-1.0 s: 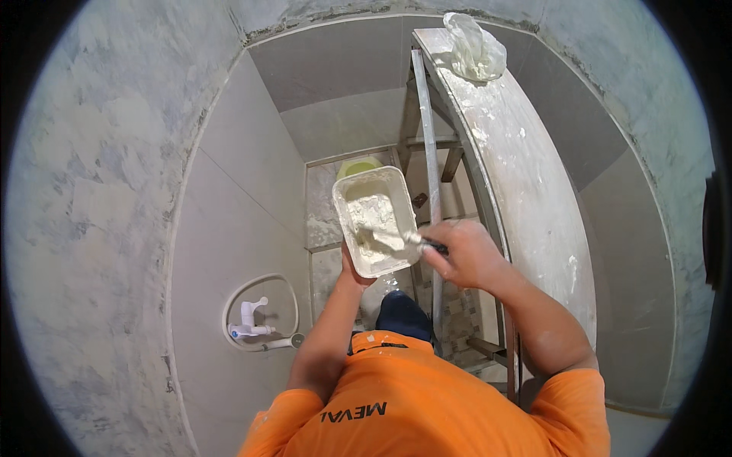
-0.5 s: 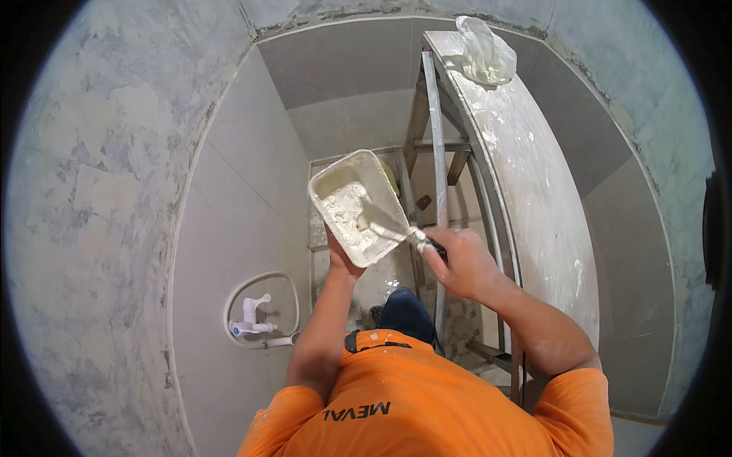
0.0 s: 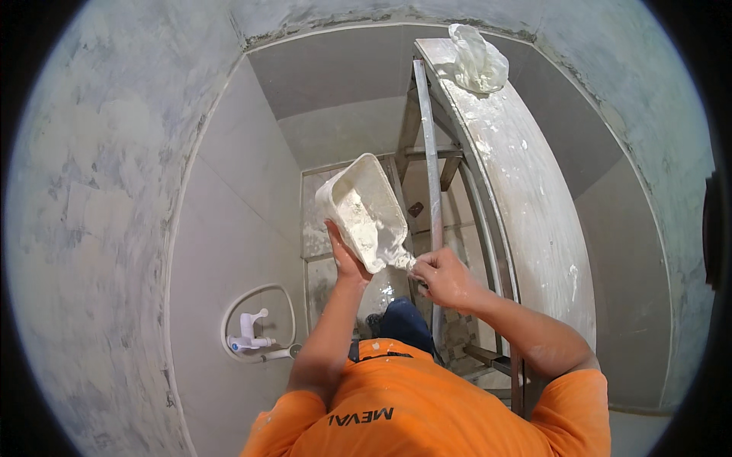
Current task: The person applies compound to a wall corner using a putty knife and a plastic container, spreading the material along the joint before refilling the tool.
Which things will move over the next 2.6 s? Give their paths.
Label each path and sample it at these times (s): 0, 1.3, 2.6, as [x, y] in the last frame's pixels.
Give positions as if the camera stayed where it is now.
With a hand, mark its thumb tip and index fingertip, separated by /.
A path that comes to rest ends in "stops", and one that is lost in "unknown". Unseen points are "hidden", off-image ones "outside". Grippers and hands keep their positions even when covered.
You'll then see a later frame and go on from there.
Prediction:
black-handled putty knife: [406, 263] [423, 226] [407, 256]
left hand: [324, 222]/[353, 200] [349, 222]/[370, 205] [337, 221]/[366, 205]
right hand: [415, 268]/[414, 277] [440, 246]/[439, 223] [429, 271]/[430, 254]

